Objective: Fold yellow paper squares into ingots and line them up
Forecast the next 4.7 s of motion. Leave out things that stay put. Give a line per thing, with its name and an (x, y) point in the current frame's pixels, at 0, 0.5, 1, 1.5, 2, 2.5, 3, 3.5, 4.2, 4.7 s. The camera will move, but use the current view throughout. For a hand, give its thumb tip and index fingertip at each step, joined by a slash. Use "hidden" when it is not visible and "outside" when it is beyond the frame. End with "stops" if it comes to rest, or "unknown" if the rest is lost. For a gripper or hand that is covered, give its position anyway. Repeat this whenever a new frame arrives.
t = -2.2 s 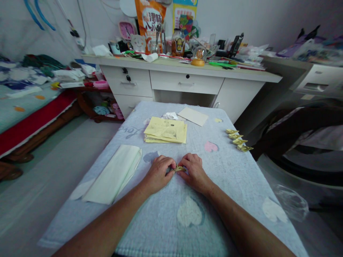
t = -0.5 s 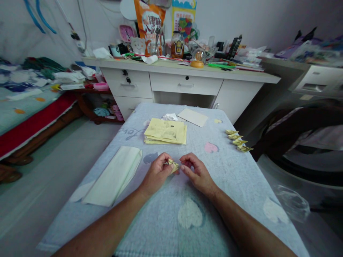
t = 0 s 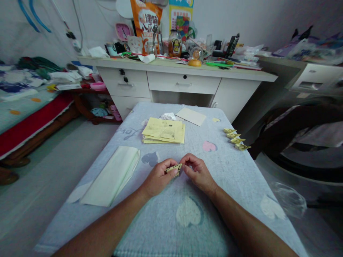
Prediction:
small folded yellow paper: (175, 169) (175, 170) (174, 170) (172, 169) (174, 164) (177, 165) (179, 173) stops
left hand: (180, 169)/(179, 171) (181, 171)/(178, 174) (179, 171)/(177, 173) (178, 170)/(176, 170) (178, 166)/(177, 170) (176, 164)/(174, 172) (177, 169)/(173, 179) (180, 169)/(177, 179) stops

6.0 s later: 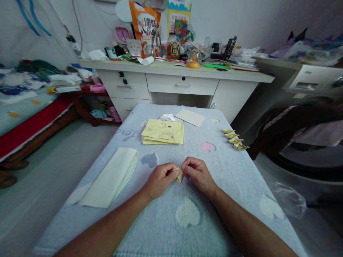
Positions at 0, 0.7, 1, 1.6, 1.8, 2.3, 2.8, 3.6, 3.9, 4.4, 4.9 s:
small folded yellow paper: (179, 175) (179, 174) (178, 175) (177, 171) (177, 173) (176, 169) (178, 168) stops
left hand: (179, 170)/(175, 179) (178, 170)/(173, 178) (179, 173)/(173, 179) (177, 170)/(171, 177) (177, 171)/(173, 179) (176, 168)/(172, 175) (175, 169)/(176, 169) (179, 173)/(176, 168) stops
right hand: (181, 166)/(183, 172) (179, 166)/(182, 175) (181, 164)/(183, 171) (177, 171)/(179, 177) (178, 166)/(180, 179) (179, 166)/(181, 174) (177, 169)/(179, 174) (177, 169)/(181, 173) (176, 169)/(180, 172) stops

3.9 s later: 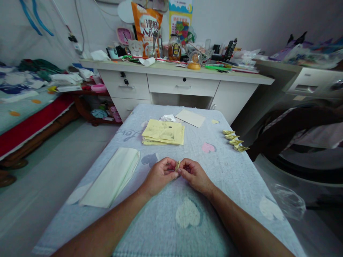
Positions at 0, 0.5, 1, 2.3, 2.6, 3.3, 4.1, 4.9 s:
left hand: (179, 173)/(176, 168) (179, 174)/(175, 167) (179, 174)/(175, 167) (177, 168)/(175, 165) (176, 164)/(174, 163) (180, 171)/(176, 162) (179, 171)/(179, 171) (180, 173)/(178, 176)

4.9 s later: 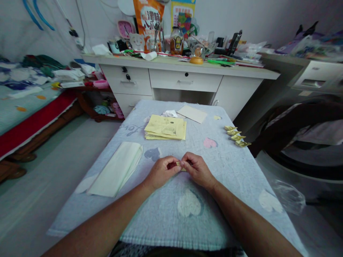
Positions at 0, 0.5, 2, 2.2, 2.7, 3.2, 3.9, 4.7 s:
left hand: (182, 166)/(180, 169) (181, 166)/(178, 169) (174, 169)/(180, 167) (176, 169)/(180, 168) (177, 168)/(178, 170) (177, 167)/(177, 169) stops
right hand: (180, 162)/(183, 167) (180, 163)/(183, 168) (181, 168)/(182, 166) (179, 171)/(181, 167) (179, 170)/(179, 169) (181, 169)/(179, 170) (179, 165)/(179, 168) (181, 166)/(180, 164)

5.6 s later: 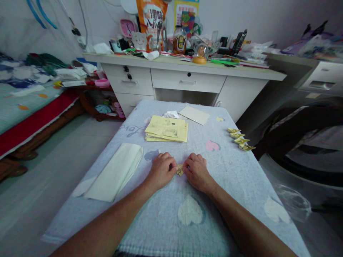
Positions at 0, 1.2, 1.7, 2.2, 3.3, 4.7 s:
right hand: (184, 166)/(184, 170) (182, 167)/(183, 165) (181, 169)/(182, 170) (182, 166)/(183, 170) (181, 167)/(182, 172) (182, 168)/(184, 178)

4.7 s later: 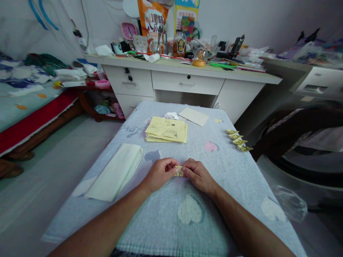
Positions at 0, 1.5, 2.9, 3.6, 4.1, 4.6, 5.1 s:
left hand: (179, 169)/(180, 170) (175, 166)/(179, 166) (178, 168)/(177, 172) (176, 166)/(175, 169) (178, 168)/(176, 164) (179, 169)/(180, 163) (180, 169)/(180, 170)
right hand: (181, 168)/(184, 178) (185, 167)/(181, 168) (182, 168)/(182, 170) (182, 166)/(183, 168) (182, 167)/(182, 166) (182, 168)/(183, 168) (183, 170)/(183, 169)

